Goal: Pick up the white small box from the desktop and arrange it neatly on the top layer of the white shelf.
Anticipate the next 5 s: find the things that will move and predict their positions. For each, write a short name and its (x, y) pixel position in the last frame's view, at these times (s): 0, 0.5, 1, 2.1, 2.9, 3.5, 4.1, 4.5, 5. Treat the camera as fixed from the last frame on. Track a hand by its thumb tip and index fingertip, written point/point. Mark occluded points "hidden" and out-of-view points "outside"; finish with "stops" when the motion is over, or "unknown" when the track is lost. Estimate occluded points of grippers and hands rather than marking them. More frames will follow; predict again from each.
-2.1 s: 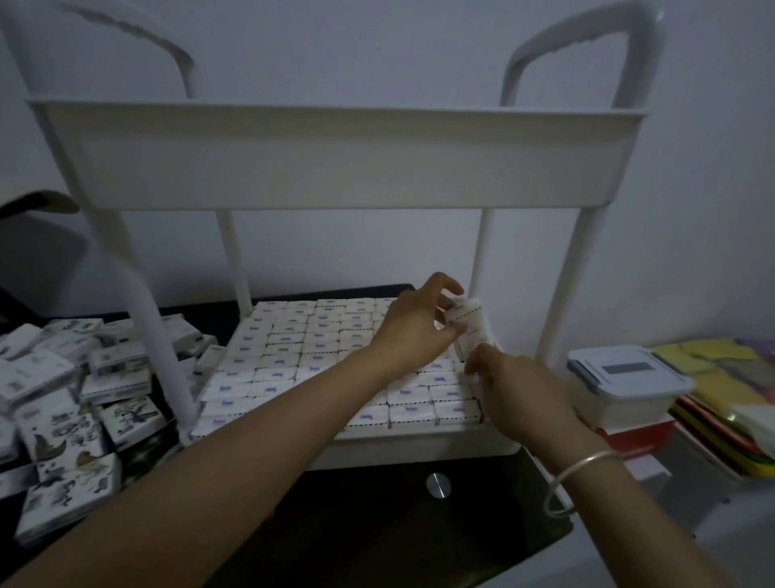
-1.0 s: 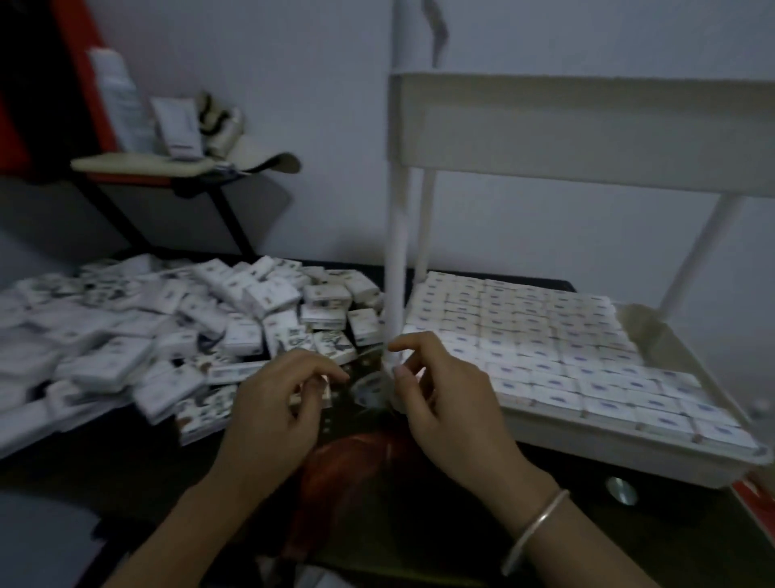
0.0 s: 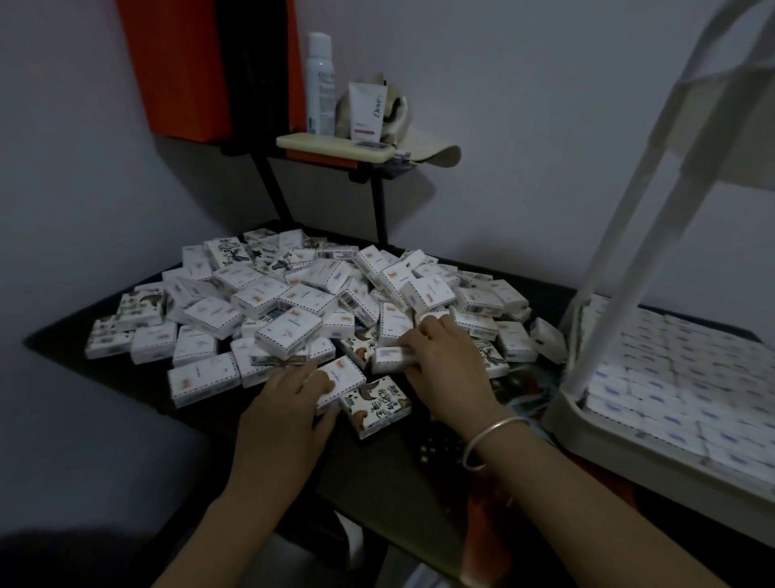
small white tissue pack: (338, 381) (377, 377) (661, 420) outside outside outside hidden hidden hidden
small white tissue pack: (392, 359) (441, 351) outside outside hidden hidden hidden hidden hidden
left hand: (335, 416)/(328, 395) (395, 410)/(366, 357) (637, 449)/(651, 409) outside outside outside (516, 383)/(543, 392) (294, 331)/(296, 317) (300, 347)/(270, 315)
right hand: (410, 364)/(404, 340) (449, 355)/(446, 343) outside outside outside outside (598, 367)/(587, 373) (400, 354)/(388, 334) (340, 309)/(331, 284)

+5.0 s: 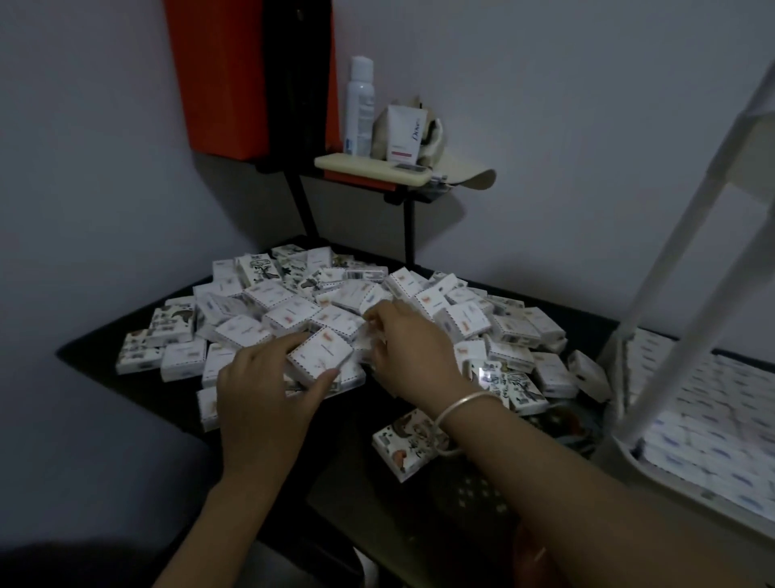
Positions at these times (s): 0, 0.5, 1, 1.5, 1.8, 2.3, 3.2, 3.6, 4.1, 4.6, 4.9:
small white tissue pack: (320, 355) (305, 363) (339, 382) (582, 444) outside (772, 459) outside outside hidden hidden hidden
small white tissue pack: (338, 321) (334, 327) (419, 338) (746, 448) outside outside outside hidden hidden hidden hidden
left hand: (331, 373)/(303, 338) (314, 383)/(285, 346) (349, 401)/(339, 362) (660, 477)/(656, 440) outside outside outside outside outside (484, 348)/(497, 347) (467, 303)/(444, 284)
right hand: (374, 335)/(365, 307) (349, 336)/(351, 308) (407, 364)/(432, 310) (716, 441)/(739, 413) outside outside outside outside outside (532, 393)/(523, 375) (539, 327)/(552, 299)

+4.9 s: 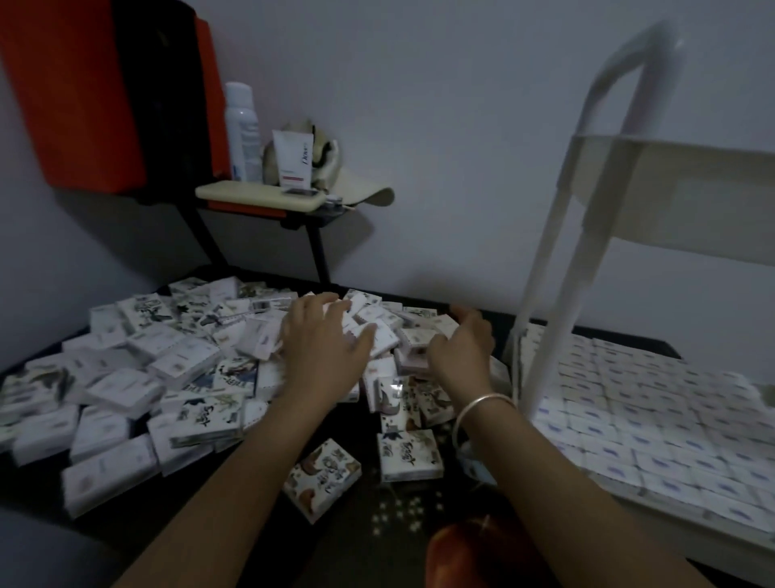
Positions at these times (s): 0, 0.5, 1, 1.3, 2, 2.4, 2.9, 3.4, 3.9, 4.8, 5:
small white tissue pack: (379, 337) (369, 333) (352, 370) (423, 398) (703, 391) (704, 406) (744, 371) outside (764, 394) hidden hidden
small white tissue pack: (418, 339) (416, 341) (418, 356) (505, 431) outside outside outside hidden hidden hidden hidden
left hand: (370, 323)/(350, 306) (373, 348)/(365, 308) (344, 375)/(355, 342) (398, 396)/(432, 369) (696, 388)/(678, 358) (693, 399)/(697, 378) (741, 363)/(746, 334) outside (745, 382)/(760, 385) (332, 395)/(344, 389) (334, 363)/(318, 376)
right hand: (443, 337)/(453, 308) (417, 333)/(446, 321) (401, 363)/(424, 337) (478, 430)/(485, 371) outside outside outside/(769, 400) outside outside (430, 424)/(415, 423) (395, 352)/(382, 338)

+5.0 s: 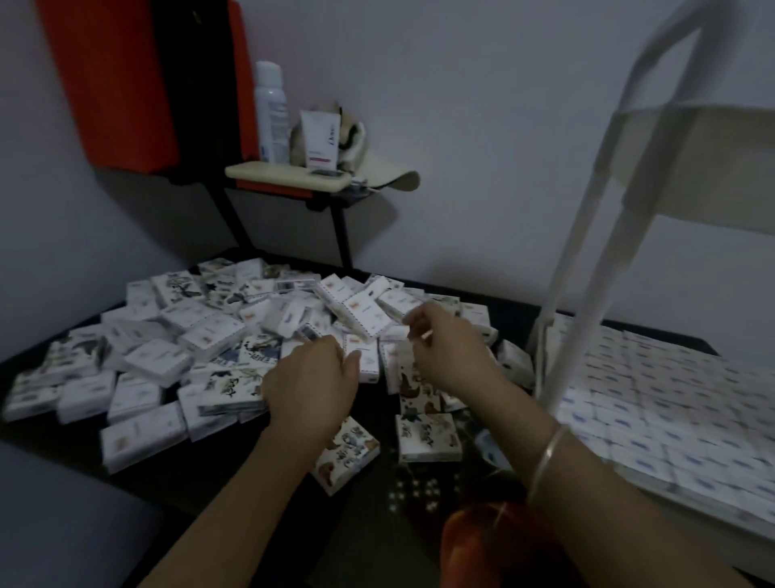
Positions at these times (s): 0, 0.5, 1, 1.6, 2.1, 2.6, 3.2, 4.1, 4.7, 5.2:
small white tissue pack: (362, 358) (331, 342) (384, 384) (750, 462) outside outside outside outside hidden hidden
small white tissue pack: (367, 314) (360, 314) (447, 335) outside outside outside outside outside outside outside
left hand: (356, 343)/(339, 355) (373, 357)/(338, 352) (394, 397)/(385, 366) (731, 451)/outside outside outside outside outside outside outside
right hand: (417, 335)/(404, 320) (353, 315)/(376, 292) (428, 343)/(440, 302) outside outside outside outside outside outside outside

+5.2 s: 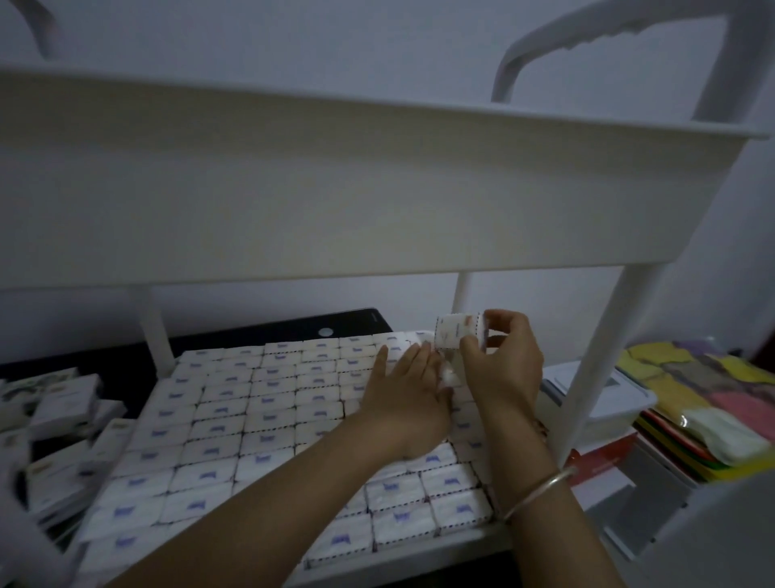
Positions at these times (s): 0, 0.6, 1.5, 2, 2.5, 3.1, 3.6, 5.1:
small white tissue pack: (459, 336) (450, 356) hidden hidden hidden hidden hidden hidden
cartoon-printed tissue pack: outside outside outside outside outside (317, 400) (308, 415) (503, 423)
cartoon-printed tissue pack: outside outside outside outside outside (451, 367) (482, 386) hidden
left hand: (449, 381)/(439, 346) (418, 400)/(429, 393) outside outside outside (321, 398)/(291, 366) (314, 408)/(297, 385) (312, 411)/(320, 384)
right hand: (470, 333)/(489, 311) (447, 353)/(453, 342) outside outside outside/(248, 556) (479, 358)/(479, 342) (483, 363)/(506, 364) (525, 358)/(518, 374)

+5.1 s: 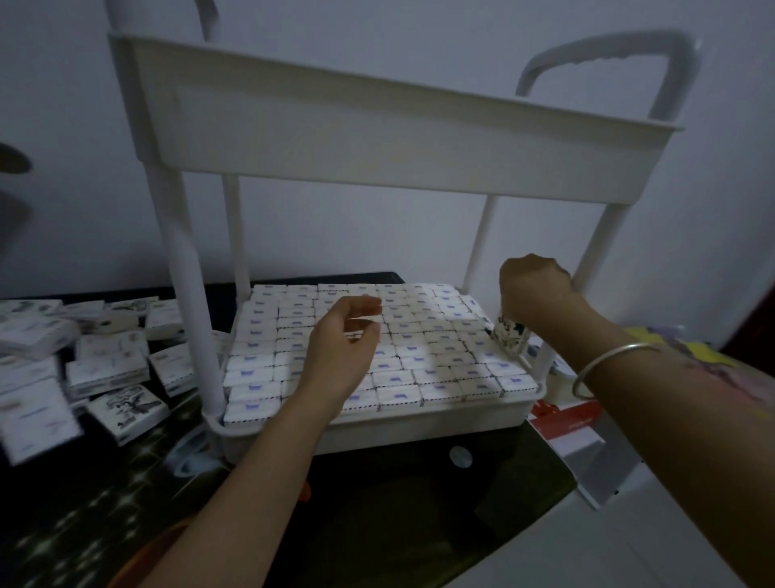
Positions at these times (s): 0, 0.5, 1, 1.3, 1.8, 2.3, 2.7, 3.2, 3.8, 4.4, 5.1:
small white tissue pack: (34, 419) (34, 419) (34, 419) (34, 419) (32, 422) outside outside outside outside hidden hidden
small white tissue pack: (107, 370) (107, 370) (107, 370) (107, 370) (106, 382) (28, 360) outside outside outside (210, 36) (210, 36)
left hand: (373, 321)/(379, 302) (314, 367)/(338, 354) outside outside (50, 424)/(7, 375) outside outside (244, 23)/outside outside/(236, 19) outside/(0, 203) (41, 406)/(33, 405)
right hand: (529, 292)/(525, 299) (408, 321)/(412, 319) (83, 422)/(62, 385) (119, 358)/(148, 344) (99, 386)/(120, 348) (32, 345)/(17, 319) outside outside outside outside (61, 309)/(51, 286)

